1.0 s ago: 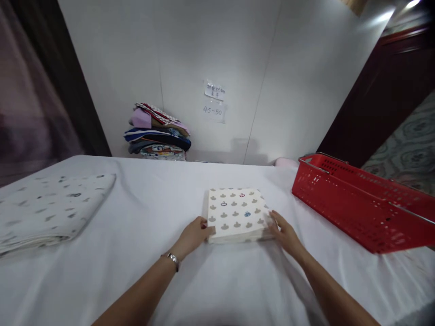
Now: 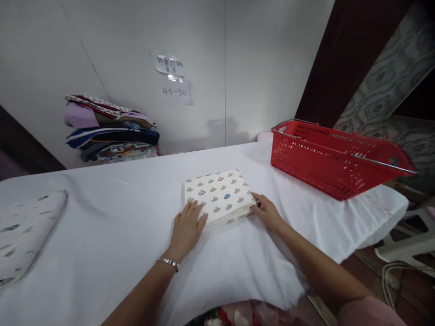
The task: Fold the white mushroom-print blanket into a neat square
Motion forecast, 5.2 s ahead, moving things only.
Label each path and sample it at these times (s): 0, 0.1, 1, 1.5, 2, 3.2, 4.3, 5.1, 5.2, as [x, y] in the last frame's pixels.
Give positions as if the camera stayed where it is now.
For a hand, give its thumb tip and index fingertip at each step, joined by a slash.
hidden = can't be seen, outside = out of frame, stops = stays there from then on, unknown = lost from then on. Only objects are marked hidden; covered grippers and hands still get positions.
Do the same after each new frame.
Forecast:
left hand: [205, 216]/[203, 205] [205, 216]/[204, 205] [212, 214]/[215, 207] [241, 213]/[243, 203] [243, 210]/[241, 210] [239, 216]/[242, 213] [192, 216]/[183, 208] [197, 225]/[185, 215] [197, 222]/[184, 215]
right hand: [254, 206]/[251, 194] [254, 206]/[251, 194] [256, 207]/[256, 203] [256, 206]/[254, 202] [257, 205]/[253, 199] [246, 217]/[244, 201] [243, 191]/[245, 188] unknown

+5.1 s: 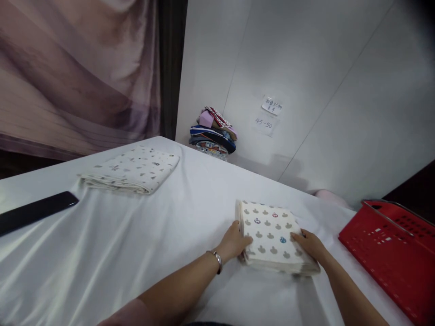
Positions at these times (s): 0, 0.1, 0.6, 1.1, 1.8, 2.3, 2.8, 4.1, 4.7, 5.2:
white mushroom-print blanket: [273, 235] [273, 234] [271, 234] [241, 216] [252, 218] [253, 218] stops
left hand: [250, 239]/[240, 222] [252, 237]/[238, 221] [248, 233]/[239, 218] [219, 213]/[207, 202] [237, 231]/[226, 217] [238, 231]/[228, 216] [232, 223]/[229, 218] [227, 221]/[227, 218] [230, 217]/[228, 219] [230, 215]/[229, 220]

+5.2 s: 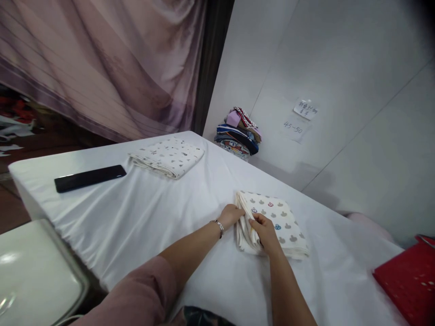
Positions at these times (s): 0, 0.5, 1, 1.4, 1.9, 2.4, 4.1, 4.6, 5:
right hand: [250, 219]/[247, 217] [247, 219]/[245, 218] [249, 217]/[247, 219] [250, 216]/[246, 219] [267, 210]/[270, 204] [270, 212]/[273, 205] [243, 202]/[241, 195] [238, 205]/[237, 198] [236, 223]/[241, 209]

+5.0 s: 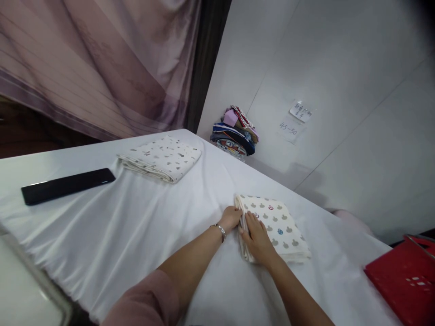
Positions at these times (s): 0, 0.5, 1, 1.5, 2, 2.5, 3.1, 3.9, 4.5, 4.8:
left hand: [242, 213]/[242, 217] [242, 212]/[242, 216] [246, 211]/[242, 216] [246, 207]/[242, 213] [245, 206]/[242, 210] [244, 206]/[239, 210] [259, 234]/[258, 226] [236, 229]/[249, 225] [280, 262]/[286, 251] [280, 268]/[288, 257]
right hand: [241, 231]/[245, 215] [235, 246]/[242, 226] [236, 257]/[240, 236] [237, 263]/[235, 245] [237, 264]/[235, 249] [238, 264]/[237, 245] [287, 243]/[279, 233] [295, 248]/[295, 238] [298, 247]/[302, 237] [294, 251]/[298, 236]

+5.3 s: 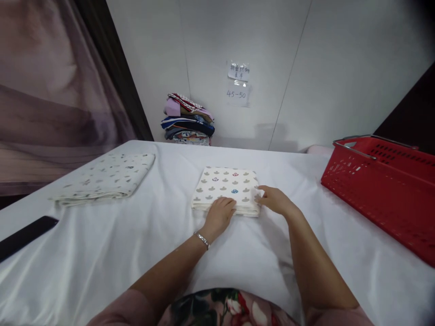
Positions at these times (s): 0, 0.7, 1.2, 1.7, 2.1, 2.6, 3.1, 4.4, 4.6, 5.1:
left hand: [235, 209]/[239, 204] [237, 207]/[239, 205] [238, 208]/[239, 206] [236, 207]/[236, 209] [234, 208]/[236, 208] [212, 207]/[214, 206] [195, 207]/[200, 204] [191, 208]/[197, 204] [193, 206]/[197, 203] [218, 207]/[221, 205]
right hand: [256, 201]/[256, 190] [256, 210]/[251, 207] [258, 207]/[255, 209] [259, 209]/[255, 209] [252, 209]/[249, 209] [251, 210]/[247, 212] stops

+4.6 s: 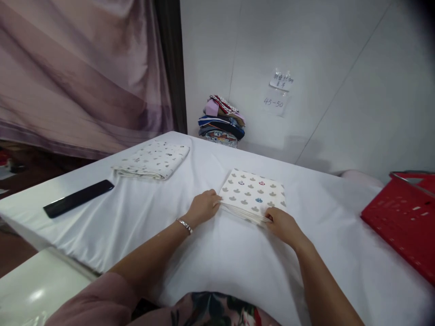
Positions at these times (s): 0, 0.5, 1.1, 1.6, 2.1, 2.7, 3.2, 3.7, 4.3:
left hand: [219, 202]/[222, 200] [242, 209]/[244, 208] [247, 208]/[247, 210] [246, 210]/[252, 208] [242, 211]/[248, 213] [252, 221]/[255, 203] [252, 224]/[254, 204] [241, 193]/[240, 184] [232, 186]/[224, 181]
right hand: [272, 223]/[270, 222] [273, 223]/[270, 222] [264, 215]/[262, 218] [267, 214]/[265, 219] [264, 219]/[263, 221] [262, 221]/[262, 222] [257, 200]/[261, 191] [258, 199]/[261, 192] [272, 184]/[284, 179]

